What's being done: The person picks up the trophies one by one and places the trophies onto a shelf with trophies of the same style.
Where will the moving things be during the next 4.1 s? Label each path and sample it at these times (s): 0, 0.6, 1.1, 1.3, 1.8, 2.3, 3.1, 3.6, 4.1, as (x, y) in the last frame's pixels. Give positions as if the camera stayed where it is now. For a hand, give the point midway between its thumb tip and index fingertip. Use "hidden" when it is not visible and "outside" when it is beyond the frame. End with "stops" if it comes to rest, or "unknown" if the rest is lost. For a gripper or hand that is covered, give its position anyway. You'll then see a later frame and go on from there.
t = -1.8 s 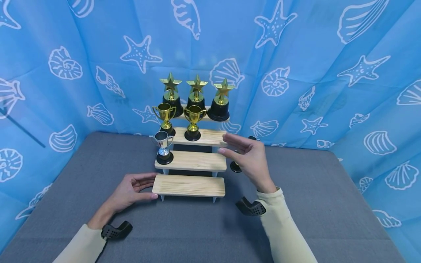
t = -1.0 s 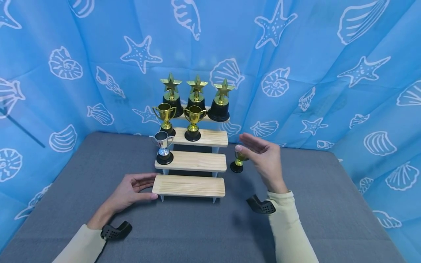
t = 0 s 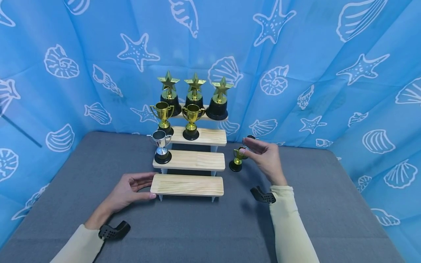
small gold cup trophy: (237, 159) (237, 159) (237, 159) (237, 159) (238, 158) (238, 158) (238, 157) (240, 150) (242, 147)
right hand: (247, 144) (244, 149) (243, 153) (242, 156) (241, 161) (239, 164) (240, 162) (240, 157) (241, 151)

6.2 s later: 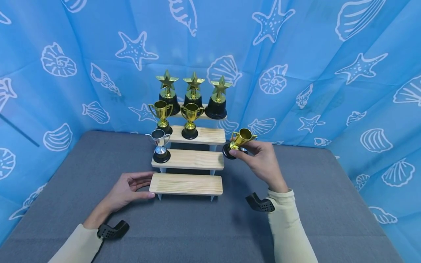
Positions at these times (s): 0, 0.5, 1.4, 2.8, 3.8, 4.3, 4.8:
small gold cup trophy: (237, 143) (230, 145) (223, 137) (216, 127) (216, 123) stops
right hand: (235, 146) (228, 149) (223, 141) (216, 134) (216, 130) stops

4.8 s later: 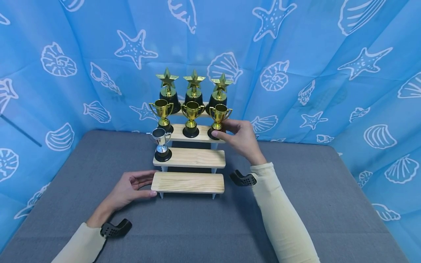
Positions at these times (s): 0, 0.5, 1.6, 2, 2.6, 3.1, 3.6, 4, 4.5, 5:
right hand: (218, 128) (222, 127) (243, 137) (253, 134) (265, 131) (264, 136) (256, 142) (251, 143) (247, 145) (247, 146)

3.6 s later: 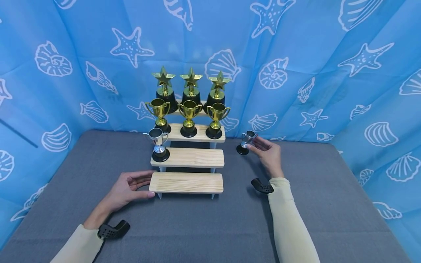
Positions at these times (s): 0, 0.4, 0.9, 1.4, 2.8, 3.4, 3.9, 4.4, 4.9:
small silver cup trophy: (245, 142) (245, 142) (246, 142) (245, 142) (250, 134) (249, 132) (242, 134) (224, 140) (210, 145)
right hand: (255, 141) (250, 142) (246, 144) (246, 145) (249, 138) (247, 135) (240, 137) (223, 147) (209, 152)

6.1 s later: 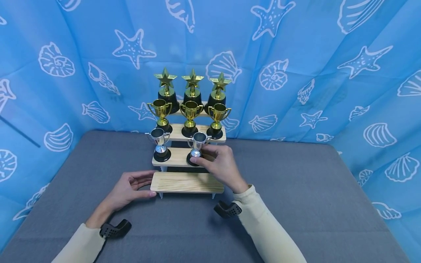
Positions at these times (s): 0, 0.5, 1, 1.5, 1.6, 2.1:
small silver cup trophy: (196, 149) (190, 147) stops
right hand: (196, 155) (190, 153) (188, 153) (188, 153) (188, 153) (192, 152)

